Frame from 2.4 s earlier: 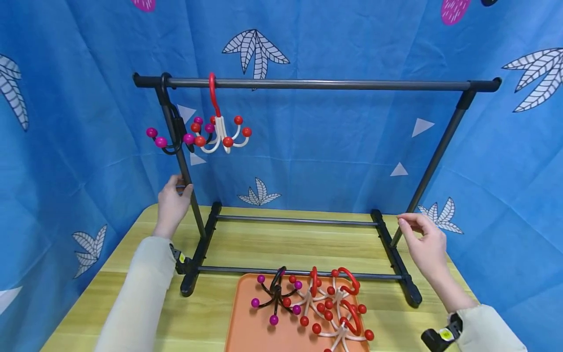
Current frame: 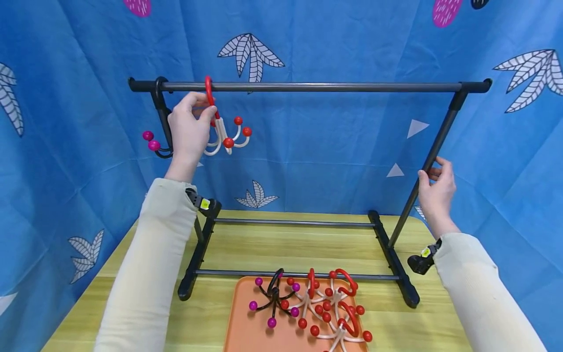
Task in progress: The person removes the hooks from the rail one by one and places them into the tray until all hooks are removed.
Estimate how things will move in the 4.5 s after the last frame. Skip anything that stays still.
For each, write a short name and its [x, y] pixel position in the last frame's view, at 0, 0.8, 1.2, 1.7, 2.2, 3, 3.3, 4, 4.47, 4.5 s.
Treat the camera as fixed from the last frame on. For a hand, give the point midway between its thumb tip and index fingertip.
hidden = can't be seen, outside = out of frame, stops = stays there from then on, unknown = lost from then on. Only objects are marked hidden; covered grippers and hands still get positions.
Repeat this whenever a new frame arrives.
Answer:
white multi-prong hook with red handle and red balls: [220, 128] [236, 128] [239, 155] [250, 195] [270, 225] [292, 276] [298, 297] [300, 321] [300, 329] [300, 329]
left hand: [217, 101] [231, 105] [238, 135] [250, 177] [272, 210] [296, 260] [302, 281] [304, 311] [303, 322] [303, 323]

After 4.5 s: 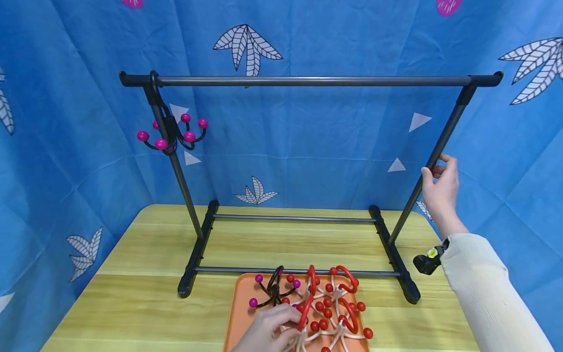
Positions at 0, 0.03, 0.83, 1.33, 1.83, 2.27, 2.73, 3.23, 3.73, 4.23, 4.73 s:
black multi-prong hook with magenta balls: [171, 125] [171, 125] [171, 125] [171, 125] [171, 125] [171, 125] [171, 125] [171, 126] [172, 125] [178, 109] [184, 123]
left hand: [305, 326] [305, 327] [301, 331] [290, 308] [257, 239] [214, 192] [165, 119] [164, 95] [171, 94] [173, 77] [178, 90]

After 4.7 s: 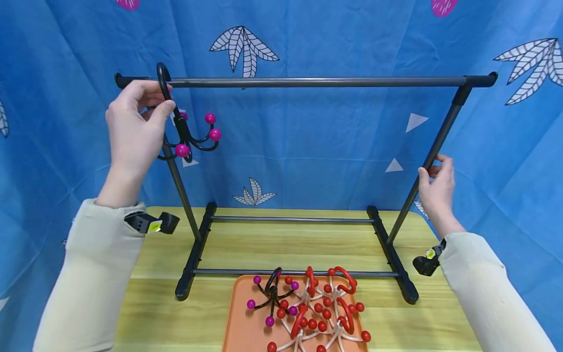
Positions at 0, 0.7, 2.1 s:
black multi-prong hook with magenta balls: [180, 125] [189, 190] [236, 291]
left hand: [174, 92] [189, 171] [237, 279]

